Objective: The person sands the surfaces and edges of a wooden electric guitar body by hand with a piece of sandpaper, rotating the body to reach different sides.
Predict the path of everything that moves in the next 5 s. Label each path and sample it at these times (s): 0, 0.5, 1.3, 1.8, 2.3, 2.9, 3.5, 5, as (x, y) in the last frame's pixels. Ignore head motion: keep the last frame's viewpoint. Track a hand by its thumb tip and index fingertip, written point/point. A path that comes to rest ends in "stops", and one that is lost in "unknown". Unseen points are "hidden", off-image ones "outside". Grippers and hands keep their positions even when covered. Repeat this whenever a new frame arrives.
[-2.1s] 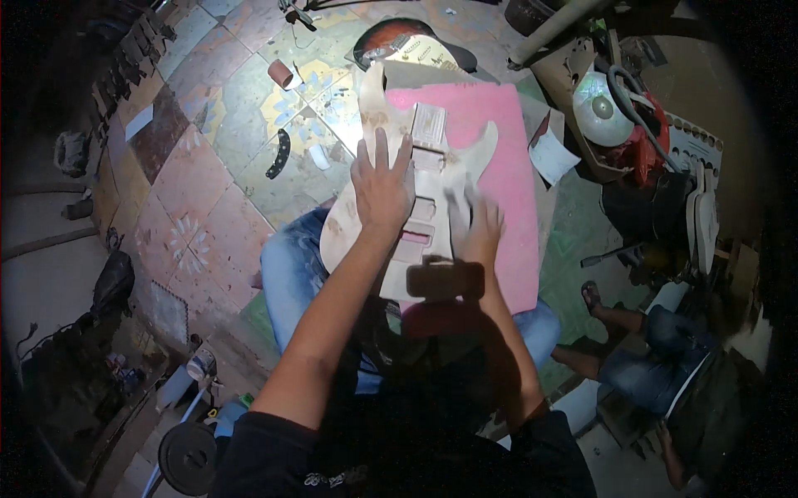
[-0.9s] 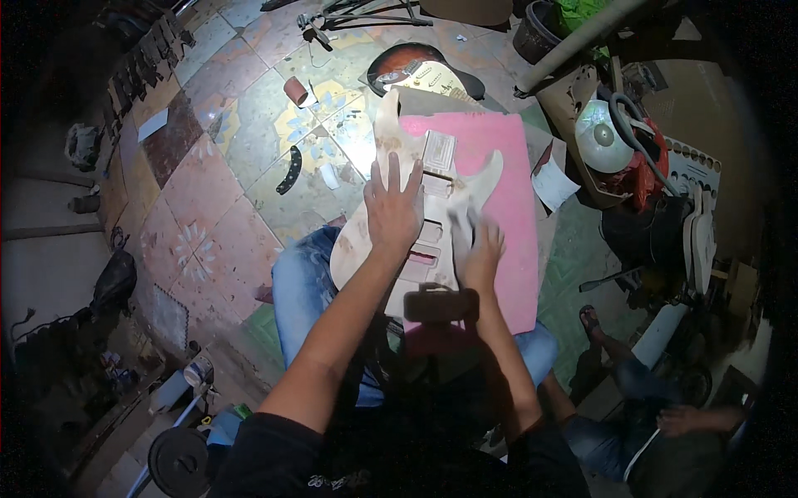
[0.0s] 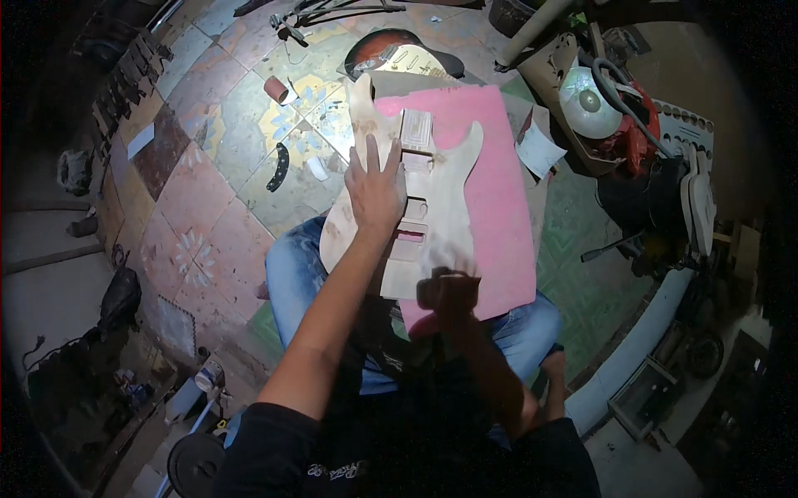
unfinished wooden electric guitar body: (411, 209) (408, 199) (434, 189) (495, 225) (500, 227) (493, 223) (494, 206) (494, 206)
piece of sandpaper: (443, 261) (430, 266) (474, 255) (471, 250) (473, 254) stops
left hand: (403, 169)/(400, 140) (372, 178)/(342, 169) (374, 186)/(345, 182) (470, 223)/(459, 183) (467, 226)/(463, 185) (475, 251)/(451, 199) (498, 204)/(469, 188) (493, 242)/(482, 190)
right hand: (439, 261)/(448, 243) (422, 276)/(424, 254) (479, 254)/(480, 245) (475, 244)/(477, 236) (473, 247)/(474, 238) (484, 245)/(476, 243) (482, 249)/(477, 239) (476, 249)/(470, 243)

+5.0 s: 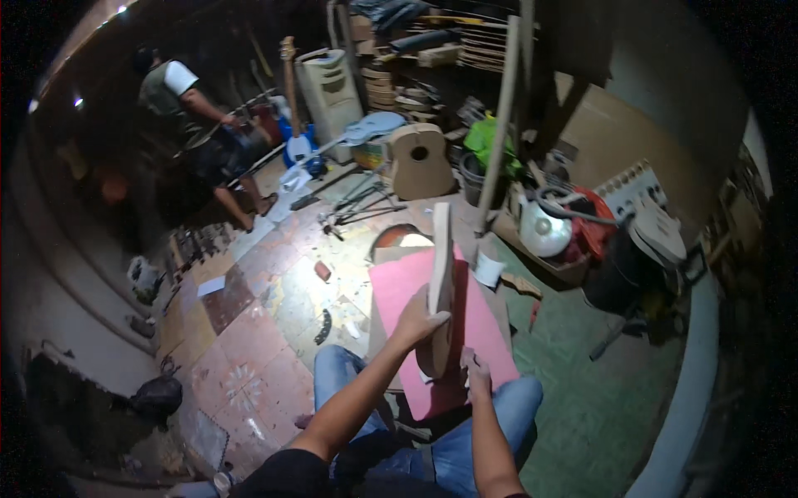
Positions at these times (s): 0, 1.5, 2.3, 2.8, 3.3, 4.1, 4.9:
unfinished wooden electric guitar body: (439, 294) (464, 333) (462, 365) (427, 332) (424, 350) (435, 347) (435, 345)
piece of sandpaper: (466, 362) (506, 313) (505, 406) (482, 377) (470, 339) (507, 327) (517, 323)
left hand: (442, 312)/(433, 290) (427, 361)/(429, 331) (416, 395)/(416, 389) (380, 354)/(368, 341) (388, 379)/(367, 369) (435, 338)/(416, 315) (433, 339)/(416, 313)
right hand: (464, 357)/(461, 356) (500, 323)/(511, 315) (523, 388)/(510, 374) (492, 369)/(484, 367) (471, 344)/(483, 334) (490, 341)/(499, 330) (499, 336)/(511, 323)

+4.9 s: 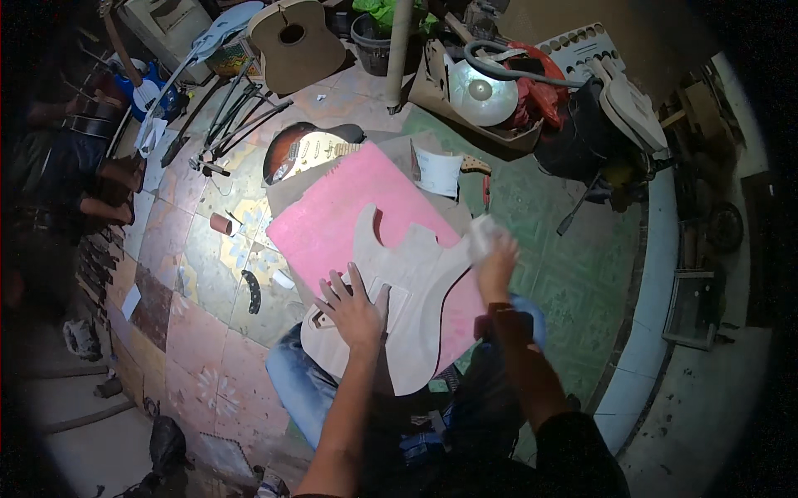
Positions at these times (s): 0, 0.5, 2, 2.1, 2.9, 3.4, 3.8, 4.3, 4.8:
piece of sandpaper: (484, 235) (418, 307) (425, 313) (411, 325) (438, 307) (438, 295) (423, 340) (388, 388) (413, 352)
right hand: (464, 257)/(475, 236) (419, 319)/(418, 293) (416, 322)/(423, 297) (415, 328)/(417, 303) (429, 320)/(432, 305) (436, 324)/(439, 304) (412, 354)/(415, 334) (392, 379)/(389, 359) (424, 351)/(428, 352)

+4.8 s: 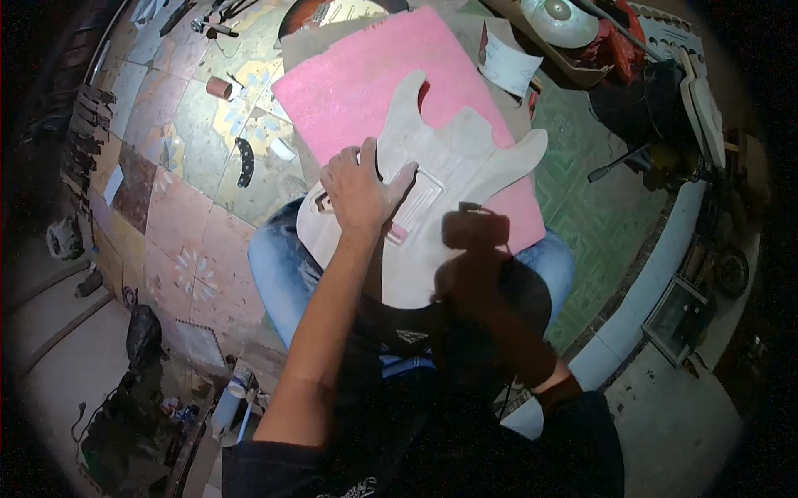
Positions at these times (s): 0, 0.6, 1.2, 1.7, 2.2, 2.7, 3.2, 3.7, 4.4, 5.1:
unfinished wooden electric guitar body: (418, 199) (432, 200) (410, 197) (422, 196) (422, 195) (413, 194) (408, 191) (410, 190) stops
piece of sandpaper: (430, 259) (471, 217) (411, 254) (452, 240) (492, 225) (528, 213) (499, 195) (499, 196) (500, 194) (497, 220)
left hand: (410, 170)/(371, 144) (415, 171)/(379, 143) (404, 167)/(369, 143) (403, 166)/(368, 142) (406, 166)/(370, 141) (436, 204)/(416, 153) (451, 289)/(449, 242) (478, 230)/(475, 183) (474, 235)/(469, 189) (372, 254)/(386, 212)
right hand: (444, 261)/(448, 263) (520, 171)/(538, 160) (430, 269)/(433, 241) (415, 267)/(422, 247) (456, 224)/(471, 203) (533, 196)/(542, 187) (501, 193)/(508, 178) (500, 193)/(505, 181) (502, 193)/(510, 178) (496, 228)/(511, 210)

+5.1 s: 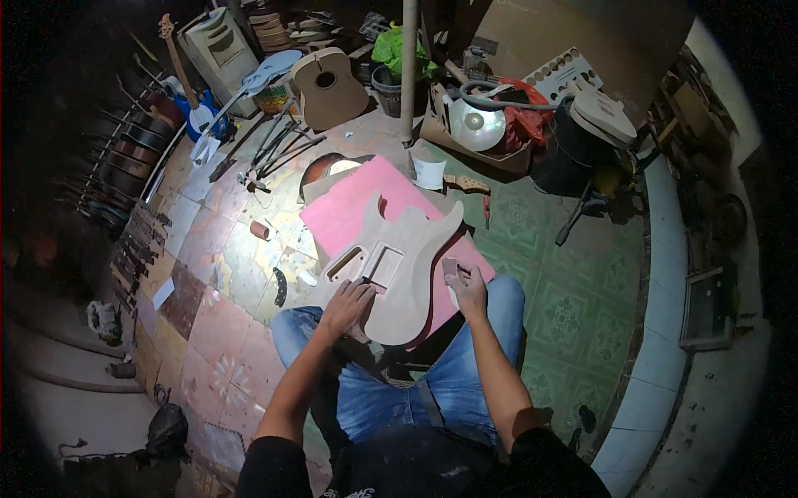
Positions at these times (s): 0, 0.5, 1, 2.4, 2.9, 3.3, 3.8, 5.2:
piece of sandpaper: (451, 274) (448, 271) (449, 260) (400, 323) (450, 267) (454, 275) (440, 324) (439, 299)
left hand: (371, 322)/(375, 287) (434, 312)/(407, 281) (396, 285)/(374, 255) stops
right hand: (450, 278)/(461, 265) (446, 281)/(457, 264) (445, 282)/(449, 267) (400, 325)/(404, 309) (432, 288)/(443, 276) (443, 292)/(454, 277) (425, 318)/(434, 303) (419, 312)/(425, 296)

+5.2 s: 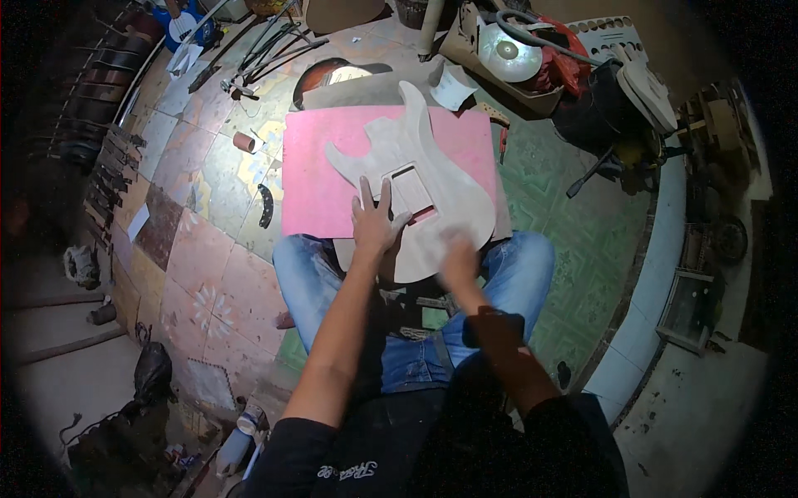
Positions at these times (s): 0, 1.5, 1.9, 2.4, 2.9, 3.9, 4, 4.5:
piece of sandpaper: (451, 240) (468, 235) (469, 174) (448, 196) (422, 229) (471, 216) (429, 258) (403, 262)
left hand: (405, 218)/(380, 182) (378, 194)/(322, 172) (400, 240)/(354, 217) (405, 245)/(385, 176) (402, 247)/(381, 176) (400, 235)/(379, 175) (406, 226)/(386, 174) (390, 200)/(386, 173)
right hand: (428, 252)/(437, 234) (465, 229)/(476, 224) (464, 184)/(478, 169) (444, 213)/(448, 195) (431, 232)/(433, 213) (447, 237)/(458, 223) (429, 263)/(437, 248) (411, 265)/(409, 248)

